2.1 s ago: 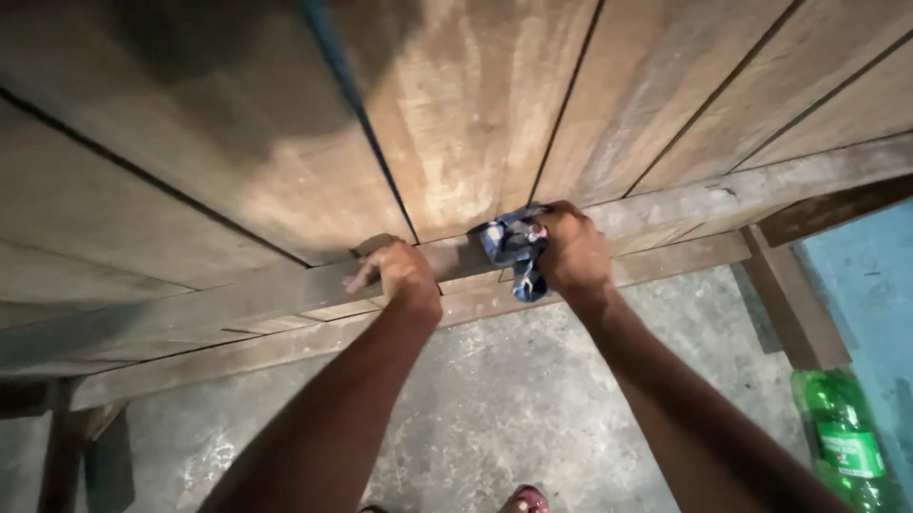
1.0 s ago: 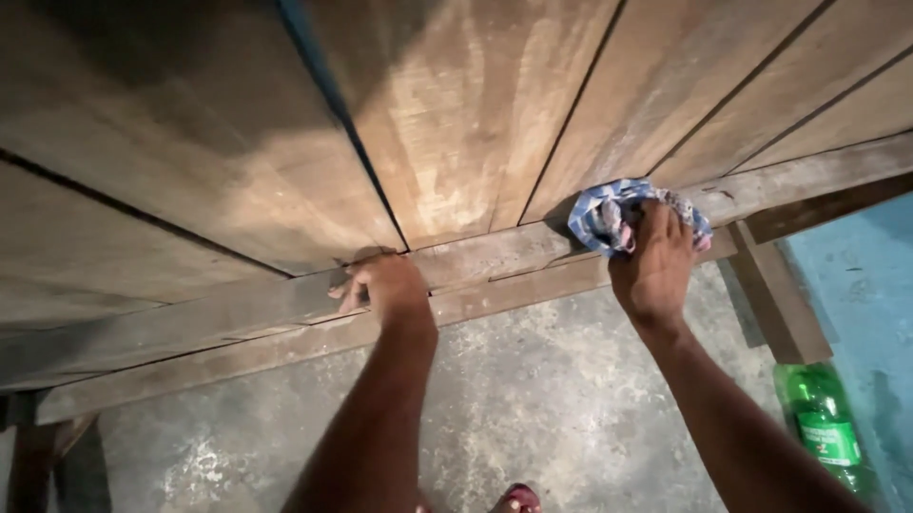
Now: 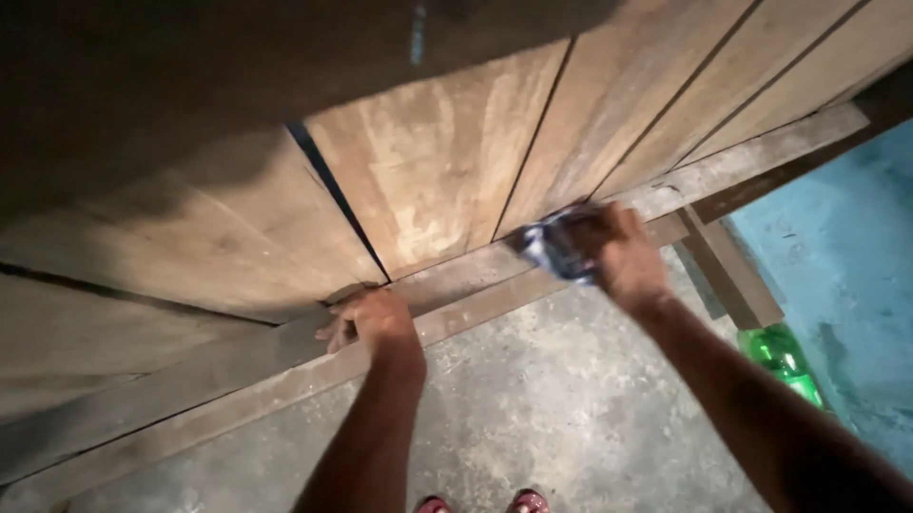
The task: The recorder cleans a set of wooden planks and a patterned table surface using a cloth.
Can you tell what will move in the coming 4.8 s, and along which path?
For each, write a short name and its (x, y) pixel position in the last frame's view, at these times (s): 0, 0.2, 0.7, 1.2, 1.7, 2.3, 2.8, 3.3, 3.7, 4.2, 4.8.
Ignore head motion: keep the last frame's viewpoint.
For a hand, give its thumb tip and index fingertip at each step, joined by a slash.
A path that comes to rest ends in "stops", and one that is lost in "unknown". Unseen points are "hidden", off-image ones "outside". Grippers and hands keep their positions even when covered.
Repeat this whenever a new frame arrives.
blue and white checkered cloth: (559, 242) (616, 222) (481, 269) (537, 273) (675, 191) (617, 210) (512, 263) (612, 221) (612, 238) (607, 196) (557, 236)
right hand: (584, 264)/(574, 226) (627, 238)/(617, 200) (488, 288)/(481, 263) (547, 269)/(534, 253) (697, 193)/(690, 160) (624, 240)/(622, 207) (551, 291)/(522, 263) (616, 244)/(614, 220) (651, 237)/(662, 209) (586, 222)/(617, 182) (565, 252)/(562, 234)

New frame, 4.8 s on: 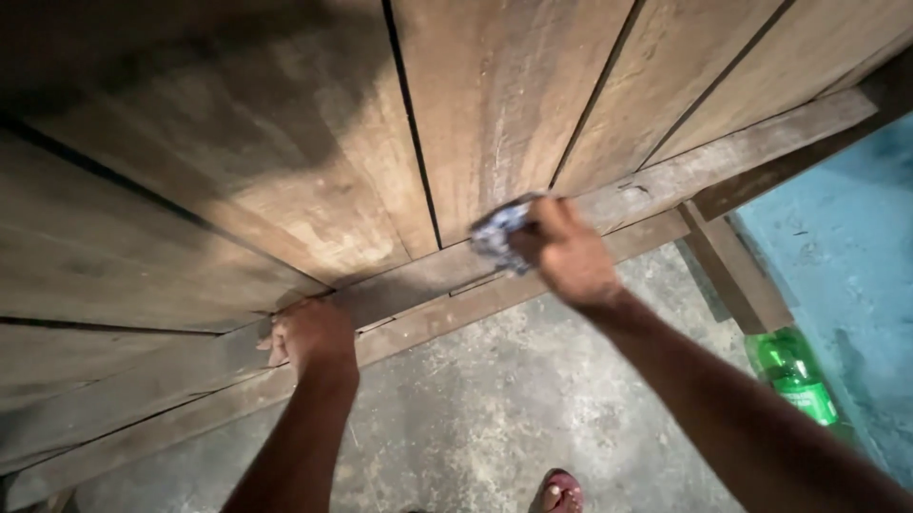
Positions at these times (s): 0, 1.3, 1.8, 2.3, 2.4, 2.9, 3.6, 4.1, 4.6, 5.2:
blue and white checkered cloth: (504, 234) (397, 278) (577, 207) (404, 276) (362, 295) (429, 269) (594, 227) (394, 297) (582, 245) (480, 267)
right hand: (512, 251)/(510, 232) (430, 301)/(405, 280) (599, 229)/(586, 195) (438, 302)/(415, 268) (404, 316)/(379, 280) (458, 287)/(444, 256) (607, 254)/(624, 217) (420, 316)/(441, 283) (600, 253)/(608, 225) (474, 300)/(489, 251)

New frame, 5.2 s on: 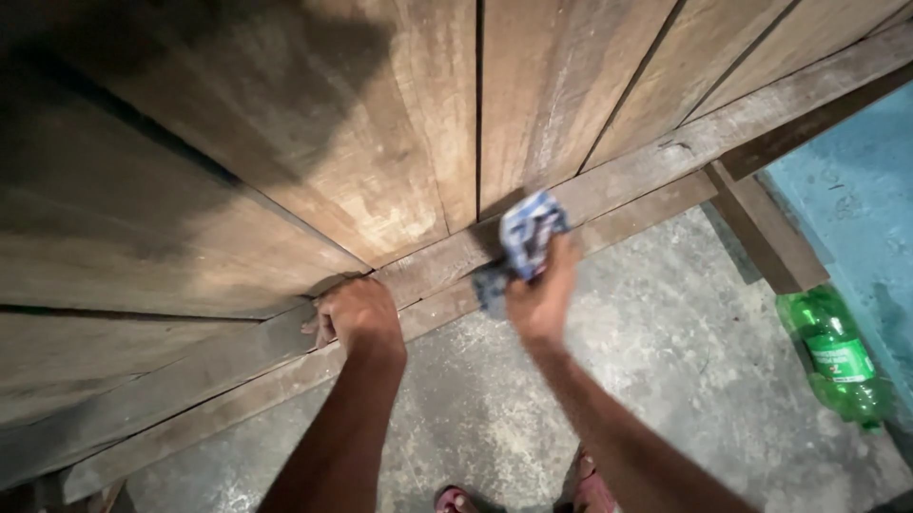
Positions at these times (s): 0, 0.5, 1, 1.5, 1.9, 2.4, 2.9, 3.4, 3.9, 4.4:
blue and white checkered cloth: (525, 239) (383, 288) (555, 226) (621, 196) (616, 195) (612, 196) (610, 189) (890, 37) (692, 136) (676, 153)
left hand: (357, 308)/(341, 306) (351, 305)/(326, 301) (351, 314)/(330, 315) (378, 319)/(353, 314) (401, 301)/(367, 288) (495, 272)/(456, 261) (537, 232)/(503, 221) (512, 241)/(483, 229) (484, 255)/(456, 236) (483, 250)/(455, 232)
right hand: (520, 274)/(534, 222) (423, 306)/(402, 283) (591, 221)/(575, 204) (652, 161)/(634, 144) (655, 150)/(638, 136) (652, 157)/(636, 144) (657, 161)/(637, 142) (900, 62)/(904, 33) (708, 159)/(695, 137) (709, 161)/(691, 152)

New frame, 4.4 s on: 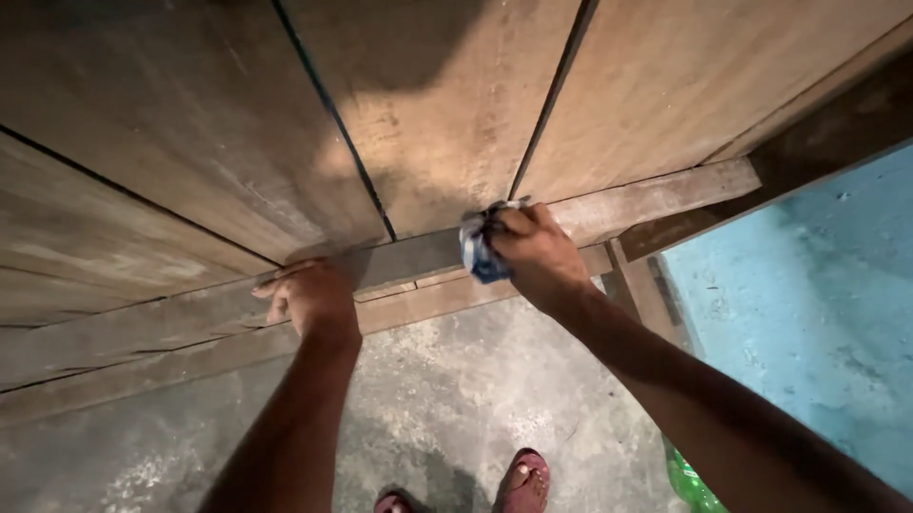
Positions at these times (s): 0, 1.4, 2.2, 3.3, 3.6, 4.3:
blue and white checkered cloth: (485, 242) (536, 228) (649, 209) (589, 218) (407, 270) (660, 178)
right hand: (514, 257)/(497, 244) (559, 256)/(555, 224) (646, 243)/(653, 209) (587, 251)/(627, 216) (458, 265)/(451, 241) (659, 187)/(678, 164)

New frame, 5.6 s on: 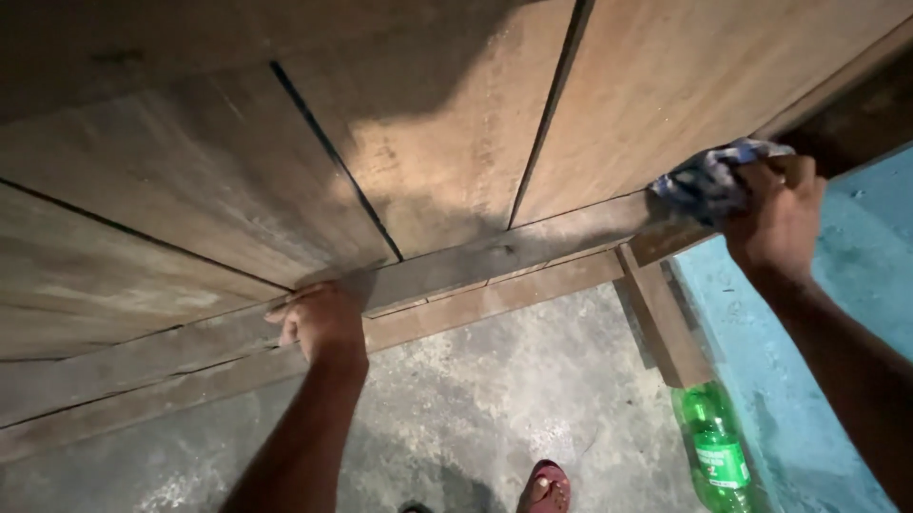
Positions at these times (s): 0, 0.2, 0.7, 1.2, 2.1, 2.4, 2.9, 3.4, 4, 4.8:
blue and white checkered cloth: (710, 181) (673, 188) (598, 207) (633, 193) (618, 207) (635, 206) (690, 207) (792, 161) (738, 181) (638, 215)
left hand: (324, 315)/(299, 289) (322, 313)/(298, 291) (346, 303)/(334, 281) (368, 316)/(365, 300) (569, 273)/(578, 268) (595, 250)/(599, 242) (616, 233)/(622, 220) (609, 244)/(610, 239) (613, 242)/(613, 240) (599, 253)/(607, 241)
right hand: (720, 213)/(720, 178) (670, 225)/(681, 193) (614, 245)/(594, 223) (640, 226)/(631, 193) (640, 214)/(637, 188) (650, 224)/(643, 194) (711, 250)/(716, 198) (762, 188)/(770, 168) (736, 231)/(750, 170) (659, 259)/(656, 210)

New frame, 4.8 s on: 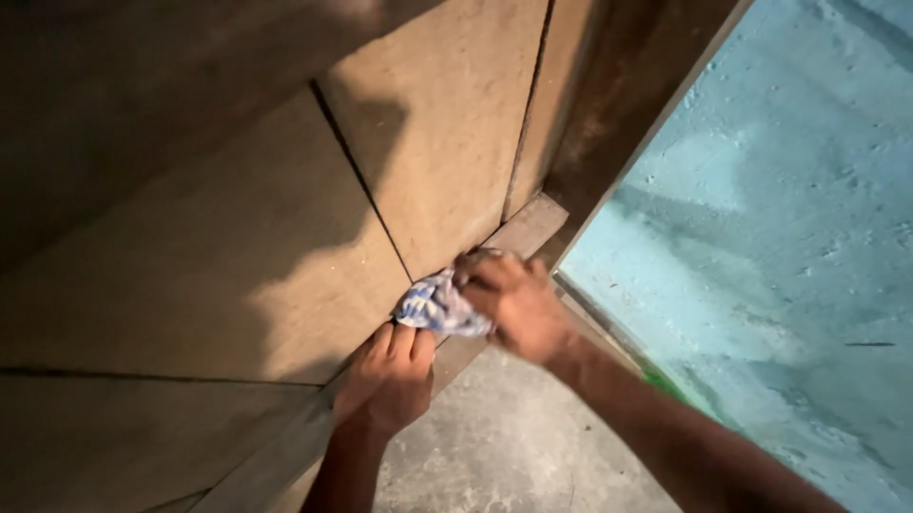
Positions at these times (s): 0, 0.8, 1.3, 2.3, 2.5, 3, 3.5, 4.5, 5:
blue and white checkered cloth: (445, 302) (630, 154) (455, 278) (508, 258) (447, 351) (484, 288) (489, 258) (514, 249) (499, 295)
right hand: (488, 335)/(458, 291) (575, 200)/(583, 163) (480, 290)/(482, 249) (523, 301)/(536, 253) (479, 360)/(472, 332) (501, 314)/(511, 265) (511, 282)/(506, 239) (536, 287)/(516, 241) (524, 309)/(515, 281)

